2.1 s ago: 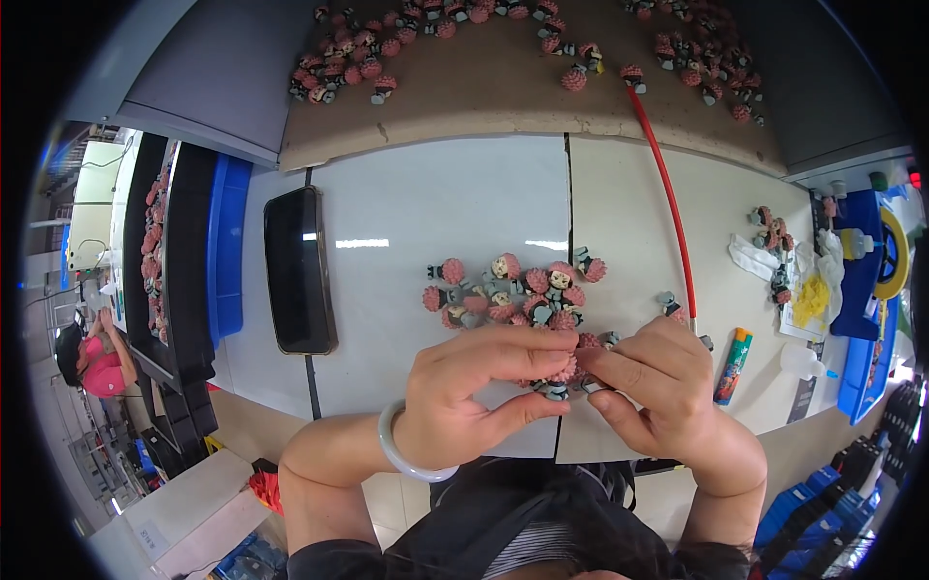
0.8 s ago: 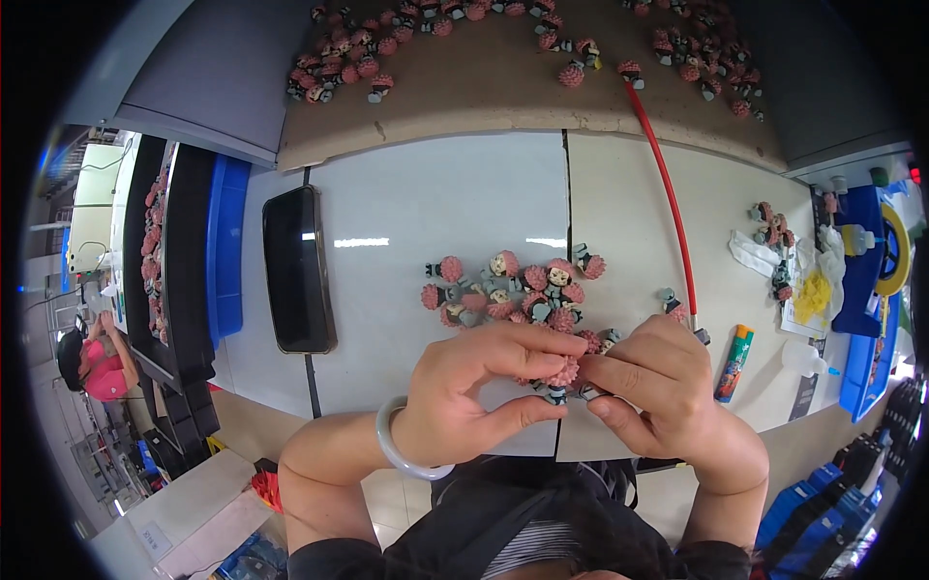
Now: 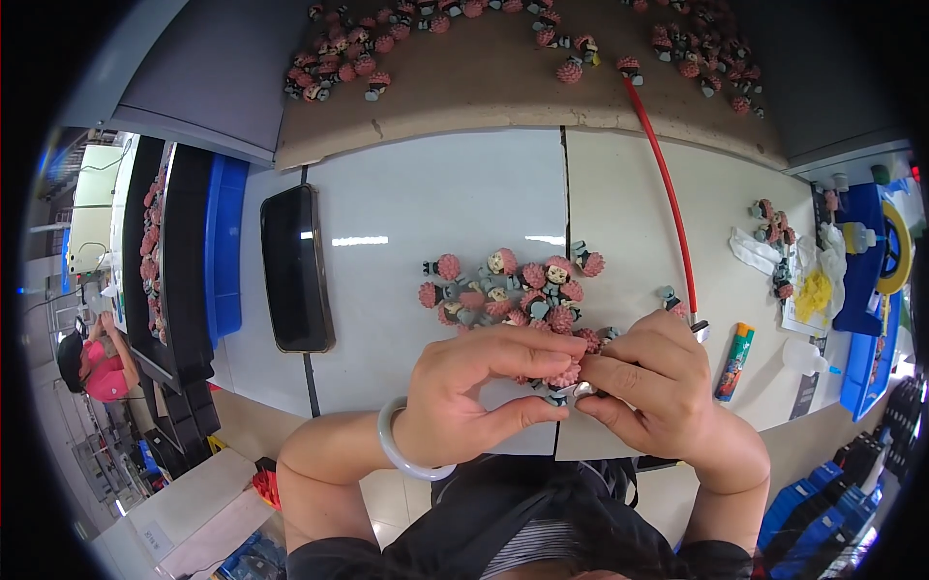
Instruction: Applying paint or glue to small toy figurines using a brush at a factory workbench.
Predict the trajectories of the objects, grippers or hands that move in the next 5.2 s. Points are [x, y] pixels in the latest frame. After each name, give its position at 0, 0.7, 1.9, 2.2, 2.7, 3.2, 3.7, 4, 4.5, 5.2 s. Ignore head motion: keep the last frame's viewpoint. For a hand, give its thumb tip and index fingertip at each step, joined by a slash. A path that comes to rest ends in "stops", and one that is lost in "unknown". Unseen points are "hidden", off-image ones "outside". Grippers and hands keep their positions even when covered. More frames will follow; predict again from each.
small metal trimming tool: [639, 360] [637, 366] [637, 366] [636, 368] [689, 308] [599, 371] [592, 380] stops
left hand: [555, 416]/[556, 365] [556, 412]/[563, 368] [549, 415]/[553, 365] [553, 423]/[557, 370] [551, 408]/[545, 340] [556, 415]/[555, 347] [561, 420]/[556, 358] stops
right hand: [580, 401]/[582, 366] [581, 402]/[581, 368] [585, 403]/[587, 369] [585, 410]/[587, 376] [670, 307]/[663, 300] [593, 374]/[597, 364] [577, 390]/[599, 382] [579, 395]/[596, 385] stops

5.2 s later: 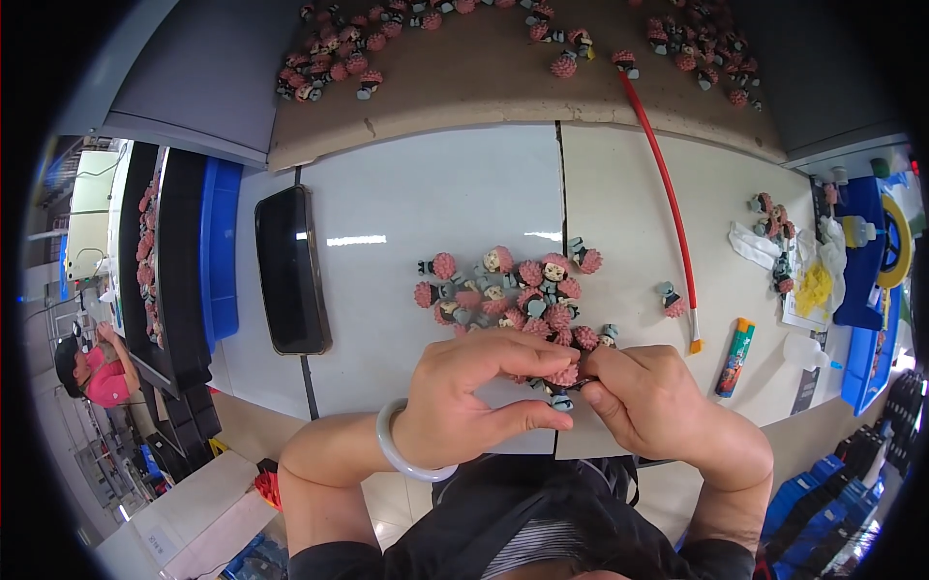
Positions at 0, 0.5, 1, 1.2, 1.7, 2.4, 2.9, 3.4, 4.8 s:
pink-haired toy figurine: [562, 383] [558, 375] [562, 376] [561, 379] [561, 379] [560, 376] [565, 374] [566, 374] [566, 363]
small metal trimming tool: [592, 378] [596, 376] [594, 373] [590, 375] [596, 375] [590, 373] [598, 372] [593, 373] [738, 267]
long red paintbrush: [669, 190] [669, 190] [669, 190] [669, 190] [669, 190] [669, 190] [669, 190] [669, 190] [698, 189]
left hand: [554, 423]/[558, 364] [557, 423]/[541, 356] [557, 423]/[550, 357] [556, 423]/[551, 359] [556, 427]/[554, 358] [554, 421]/[556, 356] [555, 415]/[560, 354] [555, 414]/[562, 354] [557, 404]/[564, 335]
right hand: [581, 390]/[592, 379] [583, 386]/[597, 373] [586, 380]/[595, 370] [582, 382]/[592, 373] [586, 384]/[595, 375] [585, 381]/[591, 371] [589, 382]/[597, 373] [580, 383]/[596, 374] [720, 272]/[725, 266]

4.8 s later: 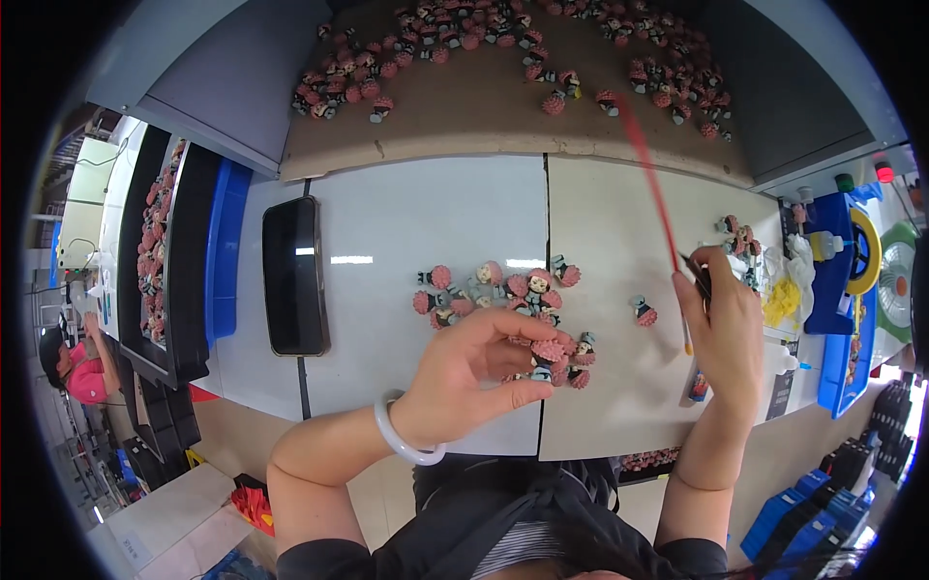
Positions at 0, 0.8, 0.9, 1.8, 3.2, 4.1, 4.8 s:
pink-haired toy figurine: [546, 360] [547, 376] [547, 377] hidden [547, 383] stops
small metal trimming tool: [700, 278] [571, 384] [571, 385] [567, 387] stops
long red paintbrush: [660, 210] [635, 212] stops
left hand: [538, 397]/[544, 335] [546, 415]/[542, 356] [546, 415]/[542, 356] unknown
right hand: [683, 283]/[688, 278] [546, 402]/[575, 366] [547, 403]/[575, 367] [550, 404]/[571, 367] [543, 417]/[582, 379] stops

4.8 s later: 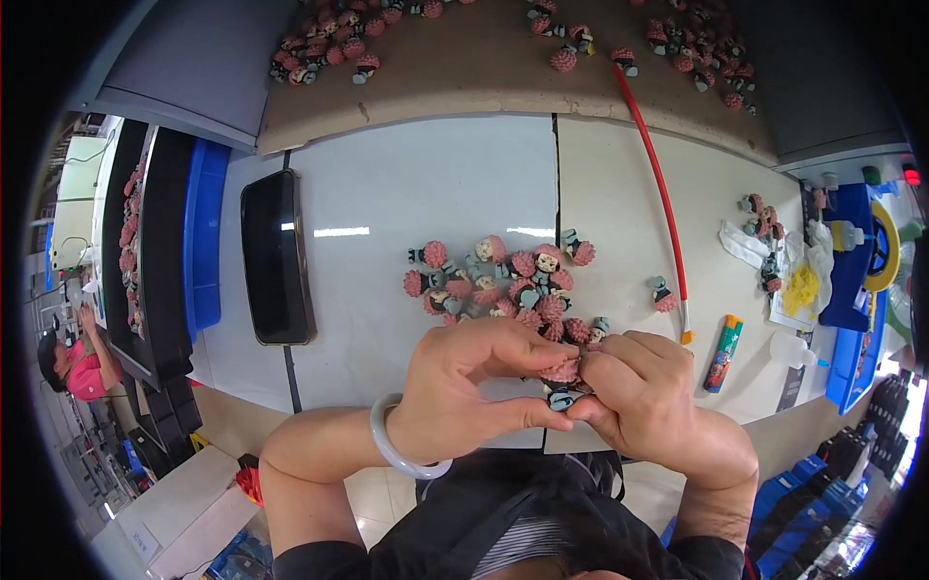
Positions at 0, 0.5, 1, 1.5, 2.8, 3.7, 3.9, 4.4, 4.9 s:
pink-haired toy figurine: [560, 381] [559, 384] [548, 342] [559, 362] [565, 372] [560, 376] [561, 377] [559, 378] [562, 369]
small metal trimming tool: [584, 391] [585, 390] [618, 348] [590, 365] [587, 375] [584, 385] [583, 384] [579, 385] [590, 378]
left hand: [556, 431]/[546, 368] [552, 432]/[544, 365] [523, 329]/[557, 317] [548, 401]/[560, 335] [553, 419]/[564, 349] [548, 418]/[564, 354] [551, 418]/[566, 355] [551, 416]/[570, 352] [552, 410]/[563, 349]
right hand: [552, 417]/[591, 372] [556, 418]/[599, 372] [604, 349]/[613, 335] [578, 377]/[613, 361] [557, 415]/[598, 366] [559, 414]/[592, 360] [562, 411]/[594, 362] [561, 410]/[592, 368] [560, 405]/[609, 368]

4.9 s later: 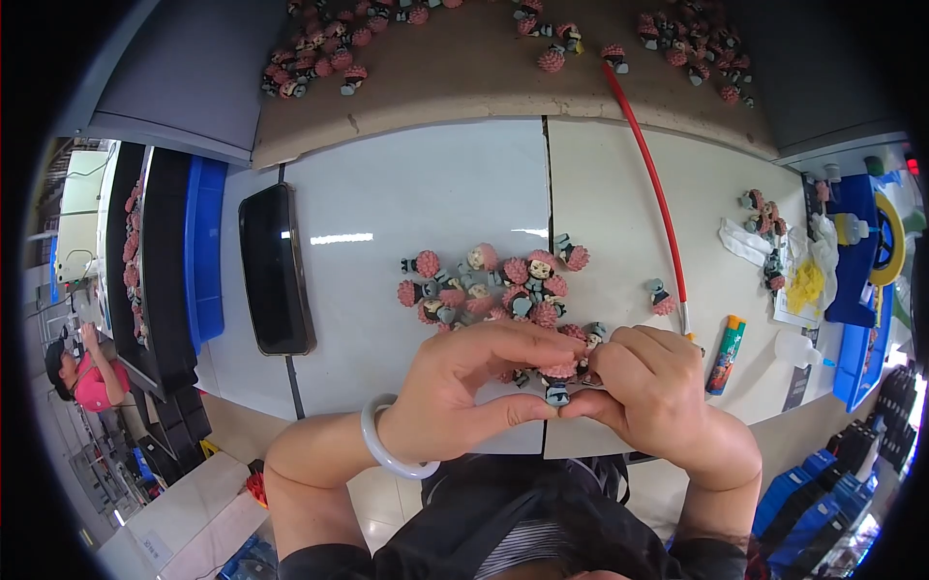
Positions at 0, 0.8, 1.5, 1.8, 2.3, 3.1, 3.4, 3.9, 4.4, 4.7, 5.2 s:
pink-haired toy figurine: [557, 378] [560, 387] [560, 380] [562, 385] [561, 382] [553, 362] [547, 356] [548, 355] [561, 355] [562, 380] [553, 389]
small metal trimming tool: [588, 386] [593, 388] [590, 382] [593, 388] [588, 382] [633, 355] [693, 268] [721, 269] [751, 271] [725, 290] [666, 328]
long red paintbrush: [658, 184] [658, 184] [658, 184] [658, 184] [658, 184] [658, 184] [653, 177] [804, 351] [789, 208] [697, 188] [697, 188]
left hand: [547, 420]/[558, 358] [548, 422]/[570, 364] [543, 409]/[562, 346] [547, 421]/[564, 362] [548, 415]/[569, 358] [543, 399]/[563, 340] [539, 390]/[554, 325] [547, 387]/[550, 328] [546, 394]/[553, 331] [546, 419]/[559, 360] [537, 430]/[556, 363]
right hand: [557, 414]/[607, 376] [557, 420]/[583, 376] [560, 410]/[593, 369] [558, 417]/[586, 376] [559, 410]/[582, 367] [594, 374]/[616, 340] [686, 271]/[698, 262] [694, 361]/[688, 355] [739, 266]/[747, 268] [649, 329]/[659, 326] [649, 341]/[649, 327]

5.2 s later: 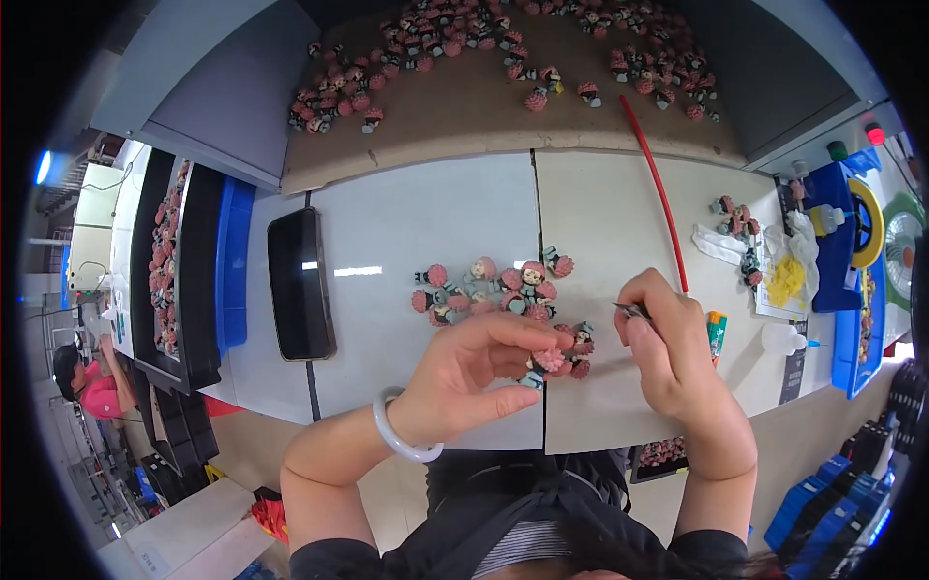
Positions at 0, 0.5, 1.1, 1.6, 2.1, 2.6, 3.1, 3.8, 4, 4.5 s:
small metal trimming tool: [639, 315] [601, 338] [580, 362] stops
right hand: [625, 326]/[624, 315] [598, 344]/[587, 329] [579, 372]/[581, 362] [574, 372]/[579, 362] [577, 373]/[586, 364] stops

